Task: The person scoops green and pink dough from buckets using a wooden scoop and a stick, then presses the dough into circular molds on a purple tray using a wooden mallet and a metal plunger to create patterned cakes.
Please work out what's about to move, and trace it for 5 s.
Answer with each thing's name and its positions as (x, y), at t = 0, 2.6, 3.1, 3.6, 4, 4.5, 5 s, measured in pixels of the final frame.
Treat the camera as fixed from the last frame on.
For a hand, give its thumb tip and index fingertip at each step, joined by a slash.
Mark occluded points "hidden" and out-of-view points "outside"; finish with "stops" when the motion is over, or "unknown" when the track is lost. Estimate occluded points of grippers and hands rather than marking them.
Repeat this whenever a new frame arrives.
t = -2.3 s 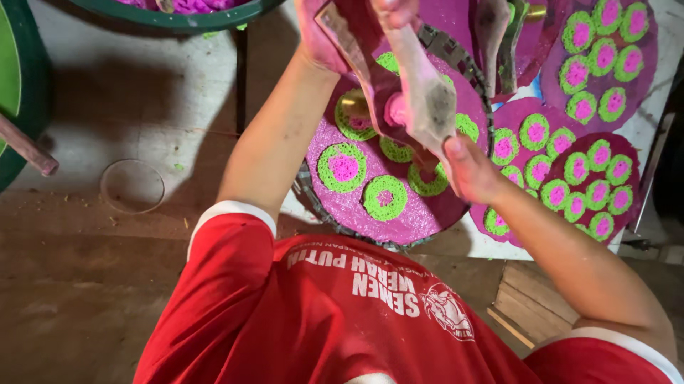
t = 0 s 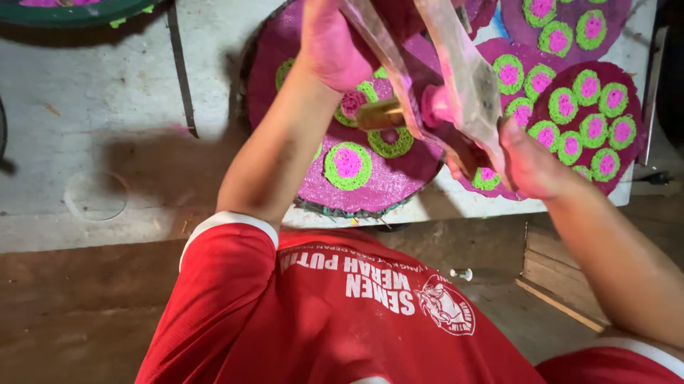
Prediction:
wooden press with pink dough: (440, 94) (382, 20) (362, 20) (339, 29) (133, 171) (207, 159) (207, 161)
round pink sheet with patterned cakes: (347, 133) (347, 133) (347, 133) (347, 133) (347, 133) (347, 133) (396, 117)
right hand: (515, 126)/(448, 145) (424, 47)/(420, 60) (402, 42)/(396, 51) (386, 55)/(364, 61) (493, 96)/(476, 72) (465, 139)/(475, 132) (446, 137)/(460, 134)

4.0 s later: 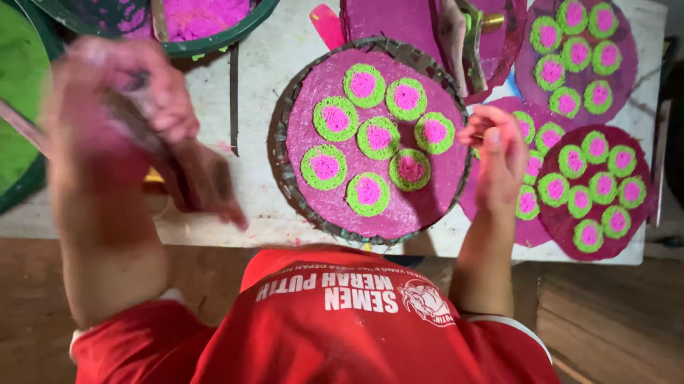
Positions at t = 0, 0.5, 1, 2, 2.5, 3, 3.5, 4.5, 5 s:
wooden press with pink dough: (176, 165) (233, 176) stops
round pink sheet with patterned cakes: (376, 141) (376, 141) (443, 152) (640, 242) (623, 236) (535, 198) stops
round woven bamboo tray: (374, 141) (374, 141) (374, 141) (374, 141) (374, 141) (374, 141) (374, 141) (385, 161) (388, 152)
round pink mesh sheet: (411, 21) (411, 21) (411, 21) (411, 21) (411, 21) (411, 21) (451, 13) (481, 33) (535, 67)
left hand: (96, 47)/(128, 98) (190, 84)/(206, 99) (314, 118)/(310, 99) (539, 146)/(535, 141) (521, 146)/(529, 135) (274, 171)/(270, 159) (207, 218)/(203, 207) (317, 178)/(312, 160) (305, 174)/(301, 157)
right hand: (493, 129)/(479, 110) (474, 176)/(483, 170) (455, 172)/(469, 171) (653, 266)/(655, 269) (575, 287)/(584, 287) (445, 140)/(450, 133) (379, 6)/outside unknown

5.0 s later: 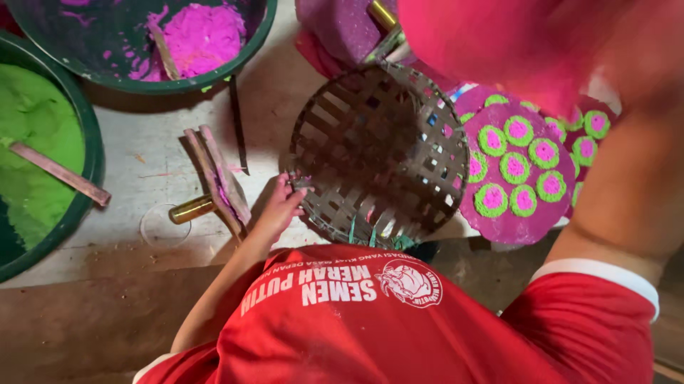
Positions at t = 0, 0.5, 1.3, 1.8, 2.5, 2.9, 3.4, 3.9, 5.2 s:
wooden press with green dough: (389, 37) (389, 37) (389, 37) (403, 26) (321, 160) (278, 195) (392, 171) (411, 149) (333, 129)
round pink mesh sheet: (497, 43) (402, 156) (376, 170) stops
thin white ring mold: (165, 226) (165, 226) (165, 226) (165, 226) (165, 226) (165, 226) (165, 226) (334, 155) (333, 157)
left hand: (302, 191)/(296, 176) (310, 184)/(296, 183) (311, 189)/(305, 176) (324, 213)/(313, 195) (307, 172)/(282, 131) (286, 188)/(271, 145) (137, 247)/(130, 246) (321, 149)/(306, 133) (262, 72)/(284, 93)
right hand: (509, 70)/(507, 35) (380, 237)/(380, 228) (423, 158)/(439, 132) outside/(413, 2) (367, 153)/(363, 58) (356, 205)/(342, 188) (472, 178)/(423, 155) (465, 186)/(429, 163) (379, 136)/(388, 142)

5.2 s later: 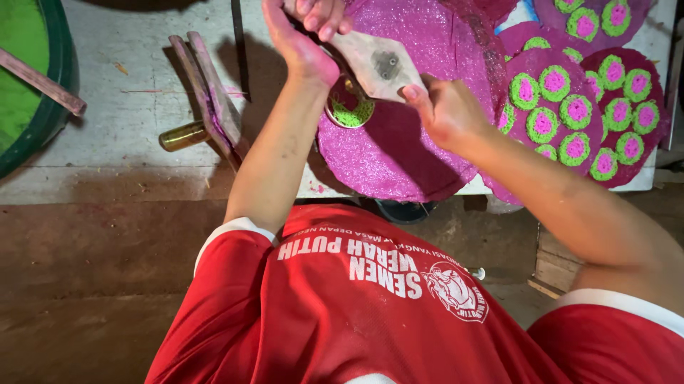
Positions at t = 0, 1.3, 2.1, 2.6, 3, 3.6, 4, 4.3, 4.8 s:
wooden press with green dough: (374, 69) (538, 116) (279, 306) (71, 227) outside (3, 158) outside outside (10, 155)
thin white ring mold: (348, 105) (373, 59) (419, 18) stops
long wooden spatula stick: (37, 80) (37, 80) (37, 80) (116, 51) (149, 39) (156, 97) (166, 107) (113, 31) (102, 57)
left hand: outside/(301, 17) (383, 103)/(385, 4) (252, 278)/(255, 258) (97, 271)/(115, 225) (36, 160)/outside outside outside outside (91, 149)/(34, 121)
right hand: (406, 87)/(412, 96) (534, 171)/(487, 163) (331, 279)/(337, 230) (98, 31)/(81, 38) (97, 40)/(106, 14) (181, 98)/(130, 90) (177, 102)/(160, 101) (125, 27)/(114, 43) (96, 101)/(67, 92)

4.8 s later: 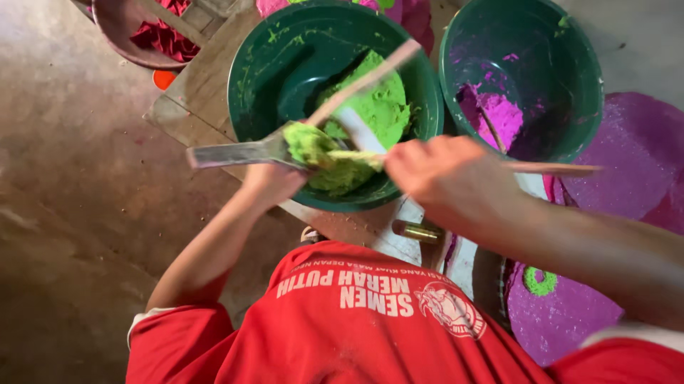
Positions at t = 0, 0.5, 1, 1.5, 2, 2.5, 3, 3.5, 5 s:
wooden press with green dough: (299, 141) (293, 135) (281, 109) (280, 63) (287, 58) (273, 87) (264, 95) (298, 125) (303, 23)
long wooden spatula stick: (449, 164) (446, 157) (445, 147) (353, 141) (367, 128) (369, 85) (377, 99) (427, 143) (361, 108)
left hand: (332, 170)/(329, 136) (317, 153)/(302, 103) (303, 111)/(292, 72) (294, 68)/(263, 10) (298, 71)/(279, 22) (288, 78)/(272, 44) (282, 96)/(272, 65) (316, 149)/(309, 115) (309, 42)/(296, 10)
right hand: (419, 176)/(411, 162) (408, 167)/(403, 158) (415, 155)/(401, 137) (367, 155)/(349, 118) (378, 141)/(364, 113) (369, 93)/(367, 99) (400, 103)/(395, 105) (378, 152)/(375, 141) (363, 122)/(364, 94)

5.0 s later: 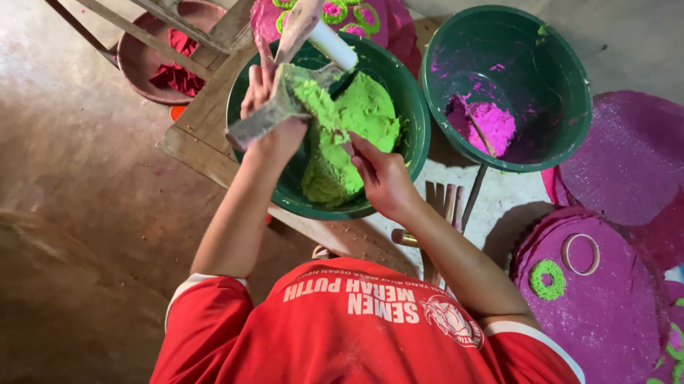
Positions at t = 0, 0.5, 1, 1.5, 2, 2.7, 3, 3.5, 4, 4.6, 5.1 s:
wooden press with green dough: (294, 85) (407, 159) (486, 313) (521, 313) (633, 362) (627, 362) (537, 313) (556, 294) (533, 278) (529, 273) (612, 338)
round woven bamboo tray: hidden hidden hidden hidden (509, 292) (520, 283) stops
round pink mesh sheet: (593, 299) (593, 299) (593, 299) (593, 299) (529, 291) (559, 279) stops
thin white ring mold: (581, 254) (581, 254) (581, 254) (581, 254) (581, 254) (521, 271) (499, 272) stops
long wooden spatula stick: (351, 147) (354, 155) (358, 162) stops
left hand: (301, 100)/(287, 77) (385, 206)/(405, 180) (460, 320)/(469, 301) (484, 319)/(523, 301) (459, 250)/(447, 218) (468, 293)/(491, 285) (542, 219)/(565, 226) (522, 214)/(545, 211) (496, 187)/(508, 196) (495, 176)/(515, 199) (481, 287)/(510, 237)
right hand: (356, 160)/(353, 136) (486, 175)/(499, 117) (512, 368)/(548, 358) outside/(514, 339) outside/(578, 357) outside/(573, 359) (566, 376)/(497, 350) (604, 338)/(546, 337) (569, 308)/(531, 337) (561, 304)/(529, 335) outside/(581, 368)

